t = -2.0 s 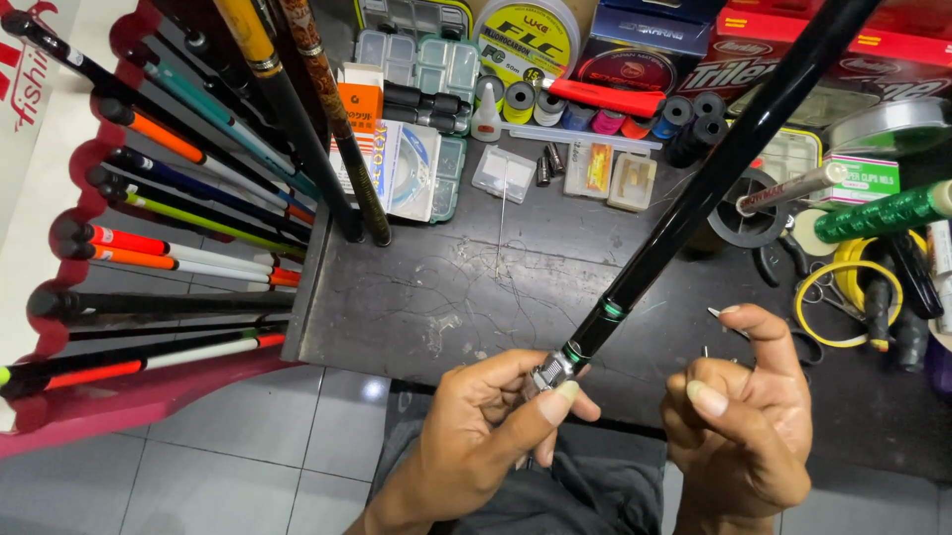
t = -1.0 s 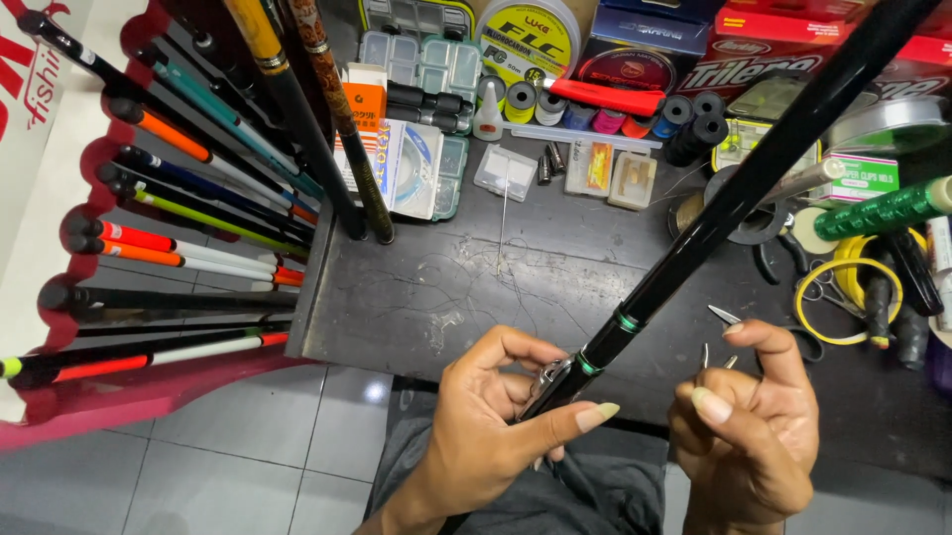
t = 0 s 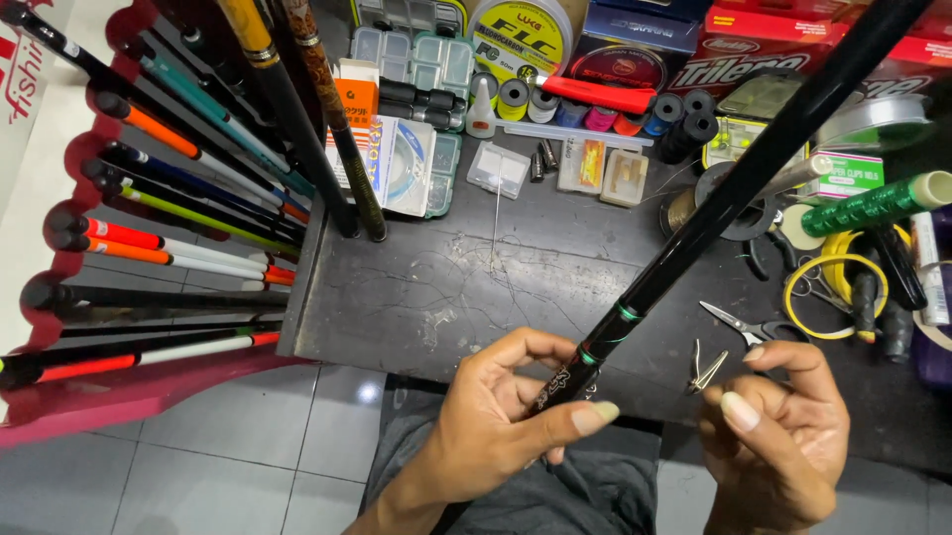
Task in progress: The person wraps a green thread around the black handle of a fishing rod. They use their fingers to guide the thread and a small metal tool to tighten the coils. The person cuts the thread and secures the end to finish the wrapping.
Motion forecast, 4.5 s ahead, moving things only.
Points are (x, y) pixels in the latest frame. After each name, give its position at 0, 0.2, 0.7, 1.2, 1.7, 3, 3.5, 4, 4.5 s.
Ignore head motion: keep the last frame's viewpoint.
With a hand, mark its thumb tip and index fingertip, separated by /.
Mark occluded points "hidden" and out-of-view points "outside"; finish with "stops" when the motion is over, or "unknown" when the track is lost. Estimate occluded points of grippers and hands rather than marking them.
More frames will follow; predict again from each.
black fishing rod: (711, 217) (692, 215) (690, 215) (686, 213) (681, 212) (724, 241) (723, 238) (729, 240) (667, 212)
green thread: (589, 360) (583, 352) (585, 350) (579, 348) (575, 349) (608, 367) (613, 361) (598, 363) (564, 331)
left hand: (595, 409)/(583, 365) (586, 396)/(575, 382) (593, 408)/(561, 372) (597, 405)/(557, 367) (597, 399)/(545, 366) (602, 404)/(594, 369) (620, 373)/(621, 377) (618, 371)/(608, 380) (580, 340)/(570, 337)
right hand: (738, 403)/(752, 364) (739, 406)/(733, 378) (731, 403)/(732, 384) (718, 415)/(712, 407) (734, 427)/(730, 414) (698, 405)/(698, 397) (681, 400)/(682, 396) (665, 399)/(664, 401) (729, 341)/(738, 329)

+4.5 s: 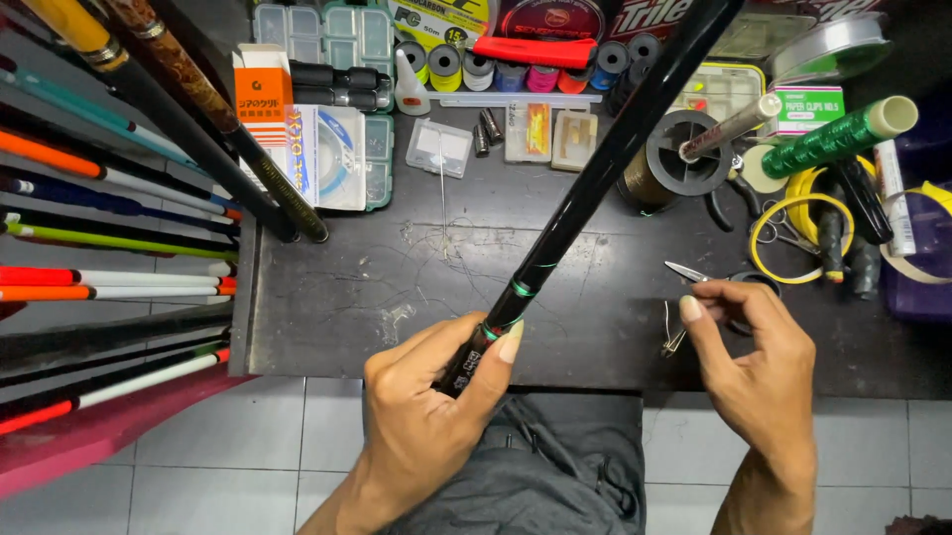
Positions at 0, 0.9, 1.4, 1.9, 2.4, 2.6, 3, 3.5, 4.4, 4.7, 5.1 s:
black fishing rod: (591, 186) (665, 209) (671, 229) (675, 235) (673, 234) (672, 233) (675, 231) (680, 232) (680, 230) (678, 219) (520, 202)
metal nail clipper: (674, 331) (621, 383) (598, 384) (599, 383) (595, 384) (601, 387) (604, 379) (612, 384) (605, 380) (596, 383) (629, 323)
green thread: (495, 331) (536, 331) (539, 334) (546, 333) (544, 333) (543, 332) (544, 333) (550, 335) (546, 330) (539, 332) (419, 364)
left hand: (511, 340)/(505, 335) (552, 339)/(517, 319) (543, 343)/(514, 323) (549, 341)/(517, 318) (548, 341)/(517, 320) (552, 341)/(516, 320) (554, 345)/(518, 320) (556, 342)/(521, 322) (549, 337)/(519, 322) (543, 340)/(517, 320) (441, 361)/(426, 359)
right hand: (687, 308)/(695, 293) (634, 410)/(698, 348) (575, 425)/(664, 410) (575, 421)/(660, 412) (568, 418)/(654, 421) (573, 415)/(659, 417) (579, 383)/(654, 400) (578, 407)/(668, 408) (581, 413)/(661, 403) (568, 410)/(646, 404) (618, 328)/(659, 280)

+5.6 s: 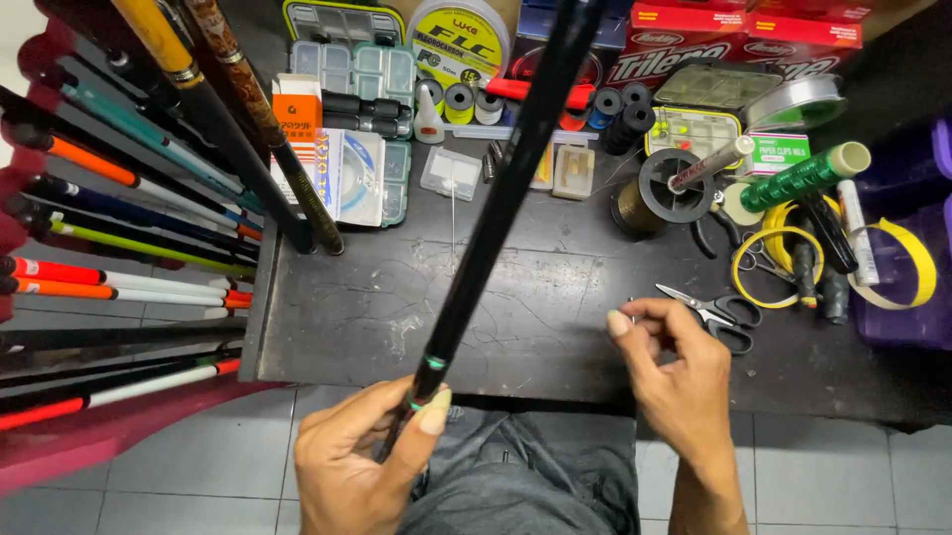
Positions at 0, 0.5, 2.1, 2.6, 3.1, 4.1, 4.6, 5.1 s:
black fishing rod: (491, 235) (524, 214) (198, 227) (319, 181) (721, 183) outside outside outside
green thread: (418, 406) (438, 355) (194, 451) (272, 425) (544, 374) (783, 34) (778, 11) (707, 65)
left hand: (442, 403)/(443, 386) (464, 361)/(459, 344) (220, 429)/(249, 416) (303, 412)/(317, 381) (584, 388)/(574, 371) (829, 46)/(774, 121) (821, 10)/(766, 121) (772, 22)/(723, 118)
right hand: (616, 324)/(622, 317) (605, 404)/(590, 419) unknown

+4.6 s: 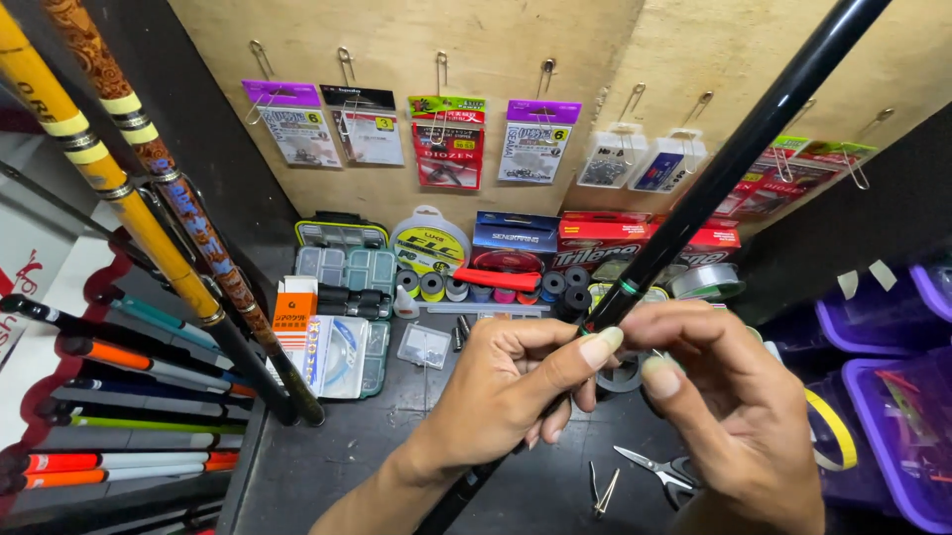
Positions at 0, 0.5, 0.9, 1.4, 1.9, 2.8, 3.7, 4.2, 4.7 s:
black fishing rod: (693, 208) (671, 198) (696, 217) (676, 218) (680, 209) (683, 211) (682, 213) (690, 221) (688, 217)
left hand: (606, 341)/(598, 394) (591, 332)/(580, 380) (602, 341)/(609, 380) (608, 390)/(561, 347) (589, 373)/(594, 362) (584, 384)/(562, 347) (581, 383)/(541, 344) (591, 390)/(573, 335) (576, 370)/(597, 360)
right hand: (646, 380)/(640, 329) (618, 365)/(605, 333) (651, 369)/(647, 379) (652, 375)/(650, 388) (660, 366)/(657, 380) (659, 372)/(658, 385) stops

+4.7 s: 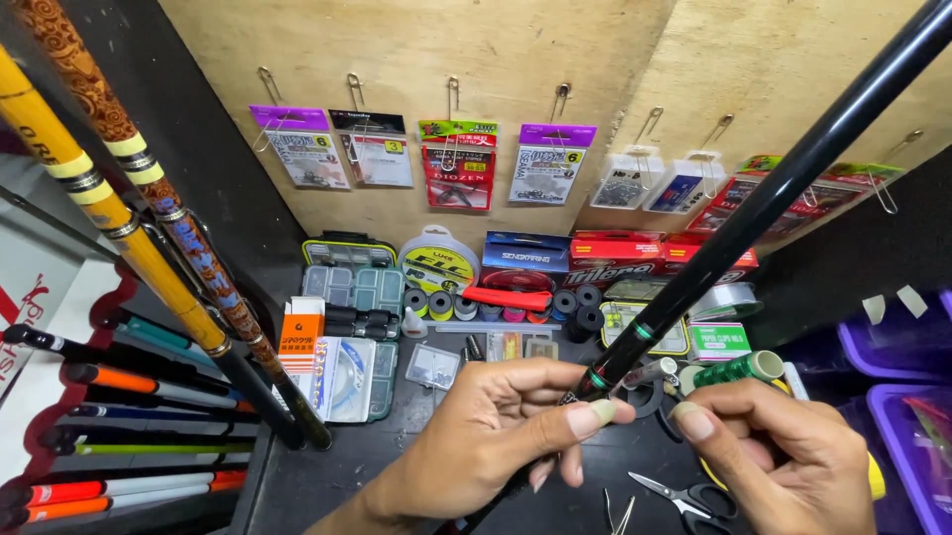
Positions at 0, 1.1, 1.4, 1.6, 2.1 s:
black fishing rod: (717, 256) (700, 249) (697, 243) (697, 242) (715, 258)
green thread: (599, 382) (586, 380) (581, 374) (582, 373) (594, 381)
left hand: (599, 417)/(619, 402) (594, 425)/(610, 413) (607, 443)/(585, 378) (610, 440)/(568, 383) (598, 422)/(607, 398)

